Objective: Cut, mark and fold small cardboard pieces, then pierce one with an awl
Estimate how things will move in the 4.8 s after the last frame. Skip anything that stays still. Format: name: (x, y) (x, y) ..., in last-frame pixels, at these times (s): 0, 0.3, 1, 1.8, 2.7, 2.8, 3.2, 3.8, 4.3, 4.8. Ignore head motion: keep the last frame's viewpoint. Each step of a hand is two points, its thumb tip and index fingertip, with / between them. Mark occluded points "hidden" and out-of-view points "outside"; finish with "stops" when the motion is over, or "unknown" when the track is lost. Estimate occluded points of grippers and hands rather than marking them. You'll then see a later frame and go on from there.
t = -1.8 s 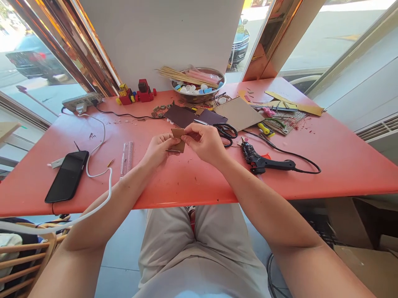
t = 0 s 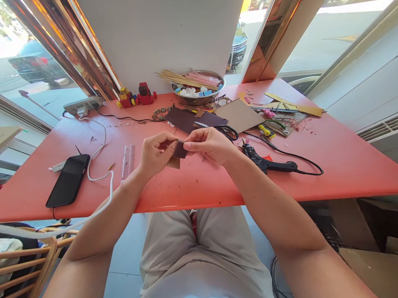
small brown cardboard strip with dark backing: (178, 153) (178, 154) (178, 153) (179, 161) (173, 152) (174, 153) (177, 136) (179, 146) (180, 149) (180, 149)
left hand: (177, 142)/(177, 147) (177, 141)/(178, 148) (188, 145)/(177, 147) (196, 152)/(183, 160) (184, 144)/(176, 154) (185, 145)/(177, 156) (177, 144)/(176, 135) (175, 152)/(172, 147) stops
right hand: (178, 152)/(185, 147) (178, 153)/(187, 147) (175, 145)/(187, 145) (181, 145)/(195, 151) (172, 140)/(192, 151) (172, 141)/(191, 152) (177, 132)/(180, 140) (181, 154)/(172, 144) (183, 152)/(177, 144) (183, 152)/(177, 144)

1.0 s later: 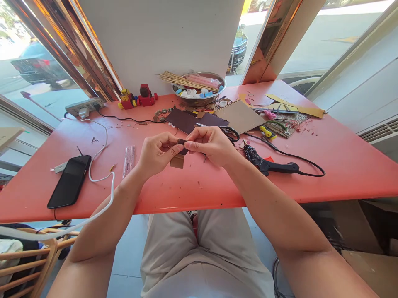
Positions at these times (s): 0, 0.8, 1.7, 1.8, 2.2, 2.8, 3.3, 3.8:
small brown cardboard strip with dark backing: (179, 154) (181, 163) (175, 153) (175, 155) (178, 138) (180, 147) (181, 150) (181, 150)
left hand: (189, 146)/(179, 148) (197, 154)/(184, 161) (186, 145)/(178, 155) (186, 146)/(178, 157) (178, 145)/(177, 136) (176, 153)/(173, 148) stops
right hand: (177, 146)/(189, 146) (183, 146)/(196, 152) (173, 141)/(193, 152) (174, 142)/(193, 153) (178, 133)/(181, 141) (182, 155)/(173, 145) (184, 153)/(178, 145) (184, 153)/(178, 145)

